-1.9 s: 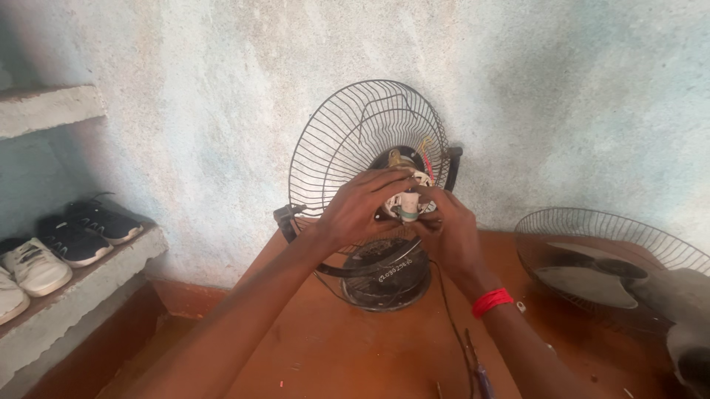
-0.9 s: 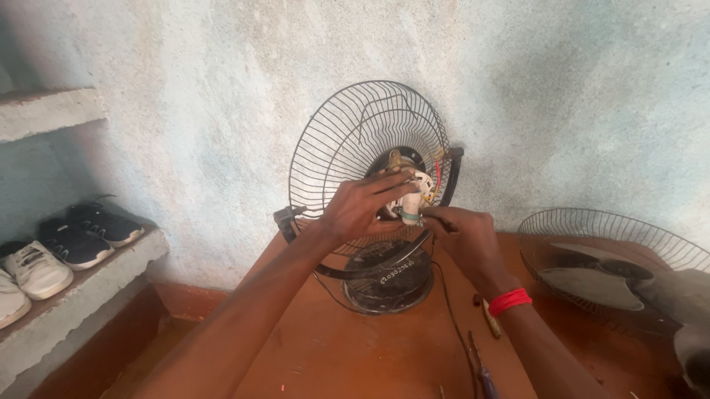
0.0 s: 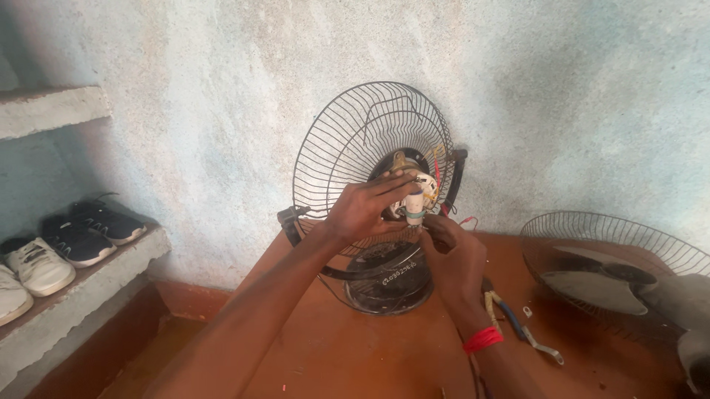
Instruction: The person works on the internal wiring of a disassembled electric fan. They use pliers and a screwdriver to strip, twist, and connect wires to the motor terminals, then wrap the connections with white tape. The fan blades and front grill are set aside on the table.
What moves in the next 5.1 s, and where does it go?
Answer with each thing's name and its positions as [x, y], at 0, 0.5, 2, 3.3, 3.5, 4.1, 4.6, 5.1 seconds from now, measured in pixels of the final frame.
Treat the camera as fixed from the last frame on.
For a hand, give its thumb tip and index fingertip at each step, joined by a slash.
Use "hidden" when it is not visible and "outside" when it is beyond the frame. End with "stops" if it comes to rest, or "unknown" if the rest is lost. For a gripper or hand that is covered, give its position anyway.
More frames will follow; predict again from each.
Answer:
right hand: [421, 232]/[428, 217] [420, 216]/[429, 213] [409, 224]/[405, 215] [417, 226]/[410, 205] [414, 227]/[410, 208] [411, 225]/[408, 210] [402, 228]/[403, 218] [405, 226]/[411, 221]

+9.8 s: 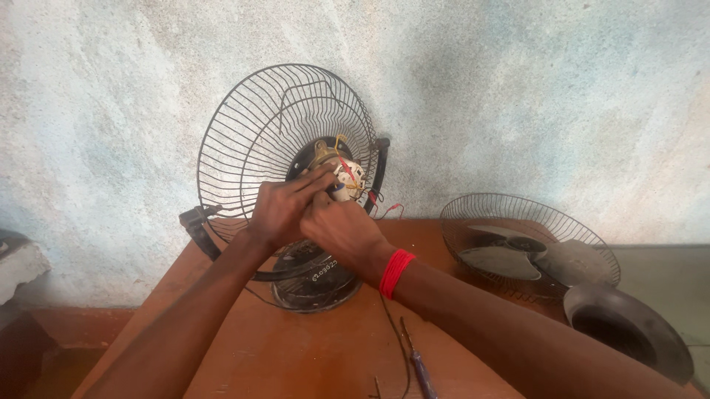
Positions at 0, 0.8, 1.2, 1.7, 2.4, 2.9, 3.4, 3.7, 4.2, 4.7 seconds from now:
white cylindrical capacitor: [339, 193] [339, 192] [342, 191] [346, 197] [338, 205] stops
left hand: [325, 211]/[331, 173] [331, 216]/[330, 174] [325, 215]/[330, 175] [332, 227]/[325, 168] [330, 226]/[333, 185] [336, 224]/[336, 182] [332, 221]/[330, 178] [331, 224]/[325, 179] [332, 224]/[325, 182] [326, 224]/[321, 186]
right hand: [329, 222]/[330, 221] [333, 218]/[329, 205] [329, 223]/[331, 223] [337, 222]/[332, 186] [342, 218]/[335, 186] [340, 212]/[338, 187] [343, 218]/[341, 184] [336, 230]/[331, 184] [333, 227]/[343, 183] [329, 218]/[332, 183]

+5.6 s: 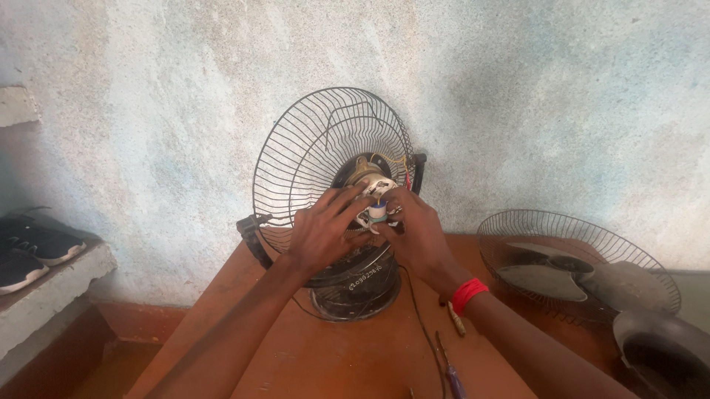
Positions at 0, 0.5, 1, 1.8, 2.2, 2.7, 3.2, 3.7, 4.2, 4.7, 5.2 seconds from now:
red and yellow wire bundle: [407, 175] [407, 175] [407, 175] [407, 175] [407, 175] [407, 175] [407, 175] [407, 175] [407, 175] [407, 175] [402, 204]
right hand: [374, 227]/[384, 201] [386, 229]/[387, 200] [368, 228]/[371, 219] [376, 234]/[374, 220] [374, 234]/[372, 217] [373, 239]/[370, 231] [371, 238]/[370, 225] [377, 234]/[382, 227] [417, 241]/[421, 240] [424, 240]/[425, 216] [395, 216]/[399, 194]

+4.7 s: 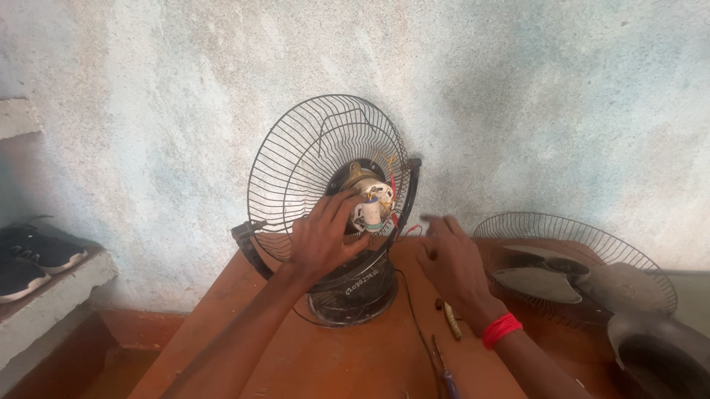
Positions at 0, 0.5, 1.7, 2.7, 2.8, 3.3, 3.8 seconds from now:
red and yellow wire bundle: [393, 183] [395, 211] [395, 219] [386, 223] [387, 223] [390, 213] [388, 228]
left hand: [366, 235]/[360, 197] [368, 233]/[358, 196] [367, 237]/[365, 200] [370, 232]/[358, 207] [366, 231]/[353, 207] [364, 225]/[351, 211] [367, 240]/[365, 202]
right hand: [421, 245]/[422, 221] [391, 221]/[395, 200] [397, 217]/[393, 212] [379, 225]/[384, 221] [375, 226]/[382, 222] [373, 221]/[378, 212] [377, 222]/[376, 233]

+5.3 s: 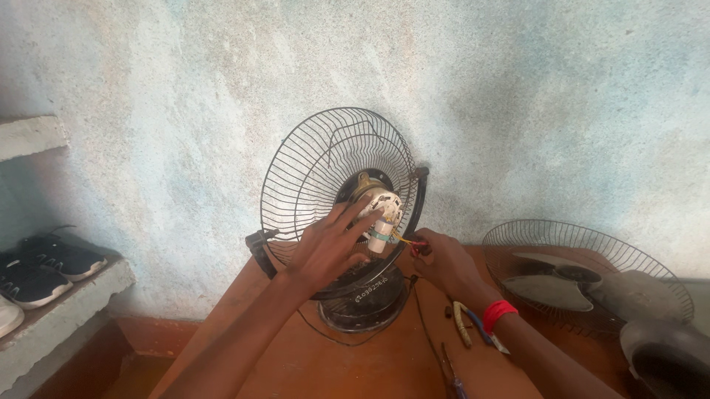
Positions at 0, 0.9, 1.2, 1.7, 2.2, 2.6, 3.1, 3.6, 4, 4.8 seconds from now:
red and yellow wire bundle: [412, 244] [414, 252] [416, 257] [416, 257] [416, 257] [416, 257] [416, 257] [416, 257] [406, 250] [403, 227]
small flat metal bracket: [500, 346] [500, 346] [500, 346] [500, 346] [498, 326] [495, 311] [467, 280] [436, 245] [416, 247] [423, 226]
left hand: [364, 262]/[376, 212] [372, 294]/[371, 260] [396, 307]/[403, 280] [444, 340]/[446, 316] [473, 343]/[476, 305] [474, 315]/[472, 299] [419, 295]/[423, 286] [369, 248]/[371, 249] [364, 232]/[371, 239] [371, 214]/[383, 224]
right hand: [415, 260]/[415, 249] [427, 278]/[429, 237] [462, 280]/[459, 238] [514, 317]/[514, 306] [515, 351]/[500, 331] [511, 310]/[502, 301] [439, 288]/[442, 262] [412, 267]/[427, 234] [406, 260]/[415, 232] [406, 230]/[406, 219]

